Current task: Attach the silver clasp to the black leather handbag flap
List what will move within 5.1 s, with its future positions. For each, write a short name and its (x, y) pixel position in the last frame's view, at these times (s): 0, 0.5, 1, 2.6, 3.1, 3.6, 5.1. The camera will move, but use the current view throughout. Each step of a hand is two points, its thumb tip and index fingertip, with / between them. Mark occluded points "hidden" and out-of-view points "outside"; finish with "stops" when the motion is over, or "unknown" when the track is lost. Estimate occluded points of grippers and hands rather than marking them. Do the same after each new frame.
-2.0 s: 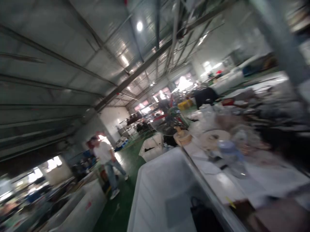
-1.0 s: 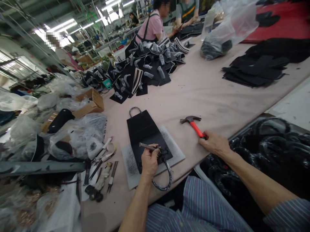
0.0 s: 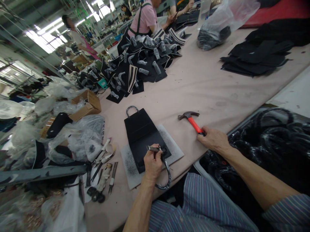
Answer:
metal pronged punch tool with crossbar: (155, 149) (157, 148) (159, 148) hidden hidden hidden (124, 165)
right hand: (200, 135)/(202, 134) (200, 136)/(201, 135) (192, 129)/(193, 135) (206, 131)/(207, 129) unknown

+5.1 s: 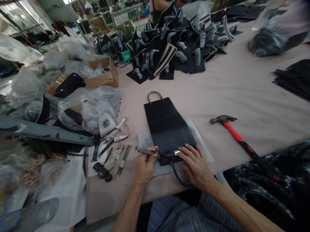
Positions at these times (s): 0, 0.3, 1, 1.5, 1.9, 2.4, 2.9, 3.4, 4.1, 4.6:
metal pronged punch tool with crossbar: (148, 151) (150, 152) (150, 150) (150, 151) (151, 150) (157, 147) (155, 152) (157, 152) (155, 153) (158, 153)
left hand: (156, 153)/(156, 150) (158, 154)/(158, 151) (157, 152)/(157, 149) (158, 152)/(158, 149) (159, 152)/(159, 149) (161, 153)/(163, 149) (161, 155)/(161, 151) (163, 156)/(164, 152) stops
right hand: (184, 164)/(177, 154) (184, 163)/(177, 154) (178, 159)/(172, 153) (179, 160)/(172, 154) (179, 160)/(172, 154) (185, 160)/(177, 148) (233, 164)/(234, 153) (237, 170)/(238, 162) (230, 166)/(229, 158) (245, 162)/(247, 155)

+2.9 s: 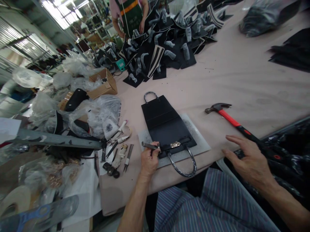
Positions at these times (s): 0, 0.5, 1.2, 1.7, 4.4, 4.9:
metal pronged punch tool with crossbar: (152, 146) (154, 146) (152, 147) (155, 147) (146, 159) (144, 167)
left hand: (157, 148)/(158, 145) (159, 149)/(160, 145) (158, 149)/(159, 146) (159, 150)/(161, 145) (147, 158)/(147, 159) (142, 169)/(150, 166)
right hand: (225, 148)/(226, 138) (231, 154)/(232, 146) (223, 150)/(223, 144) (237, 145)/(240, 138) unknown

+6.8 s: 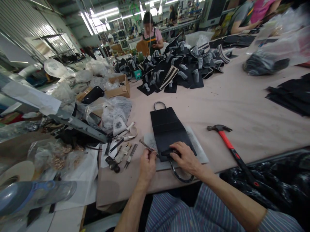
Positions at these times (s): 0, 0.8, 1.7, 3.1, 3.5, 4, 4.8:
black leather handbag panel with handles and clasp: (170, 131) (169, 129) (175, 125) (173, 122) (175, 123) (176, 124) (173, 126)
metal pronged punch tool with crossbar: (148, 148) (179, 139) (190, 138) (189, 136) (190, 136) (192, 136) (190, 137)
left hand: (156, 151)/(157, 152) (157, 152)/(156, 155) (169, 137)/(170, 140) (170, 141)/(162, 135) (171, 156)/(166, 137) (169, 155)/(167, 141) (167, 154)/(166, 143)
right hand: (172, 154)/(169, 148) (180, 133)/(180, 137) (189, 132)/(187, 139) (189, 133)/(187, 136) (190, 132)/(187, 136) (192, 132)/(188, 138) (186, 140)/(185, 136)

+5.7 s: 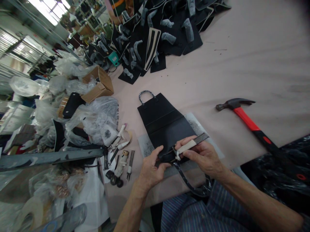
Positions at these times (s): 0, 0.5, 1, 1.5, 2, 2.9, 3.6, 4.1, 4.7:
metal pronged punch tool with crossbar: (189, 145) (190, 145) (189, 145) (187, 141) (187, 141) (179, 166) (168, 189) (169, 192) (169, 193)
left hand: (167, 163)/(163, 147) (167, 163)/(163, 147) (170, 163)/(164, 146) (170, 164)/(163, 144) (170, 164)/(164, 145) (169, 179)/(172, 177) (163, 202)/(165, 205) (163, 208)/(166, 207) (163, 206)/(165, 205)
right hand: (184, 152)/(183, 145) (184, 151)/(183, 145) (183, 152)/(180, 147) (181, 148)/(180, 142) (181, 147)/(181, 141) (174, 175)/(173, 166) (168, 193)/(166, 184) (169, 195)/(166, 186) (171, 198)/(166, 189)

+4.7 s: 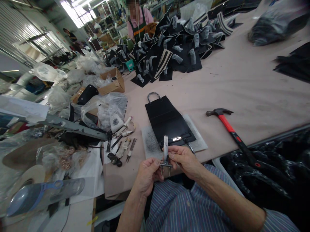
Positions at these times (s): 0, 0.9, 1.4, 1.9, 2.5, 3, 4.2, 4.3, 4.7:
metal pronged punch tool with crossbar: (166, 155) (153, 166) (145, 173) (146, 172) (141, 172) (141, 172) stops
left hand: (161, 160)/(161, 167) (151, 169)/(152, 177) (149, 178)/(147, 183) (151, 176)/(147, 177) (146, 177)/(144, 173) (143, 175)/(142, 167) (145, 169)/(145, 169) (145, 169)/(145, 169) (143, 170)/(144, 171)
right hand: (167, 155)/(163, 154) (152, 168)/(151, 167) (148, 174)/(147, 173) (151, 178)/(147, 172) (151, 182)/(152, 186) (150, 181)/(154, 190) (155, 186)/(152, 184) stops

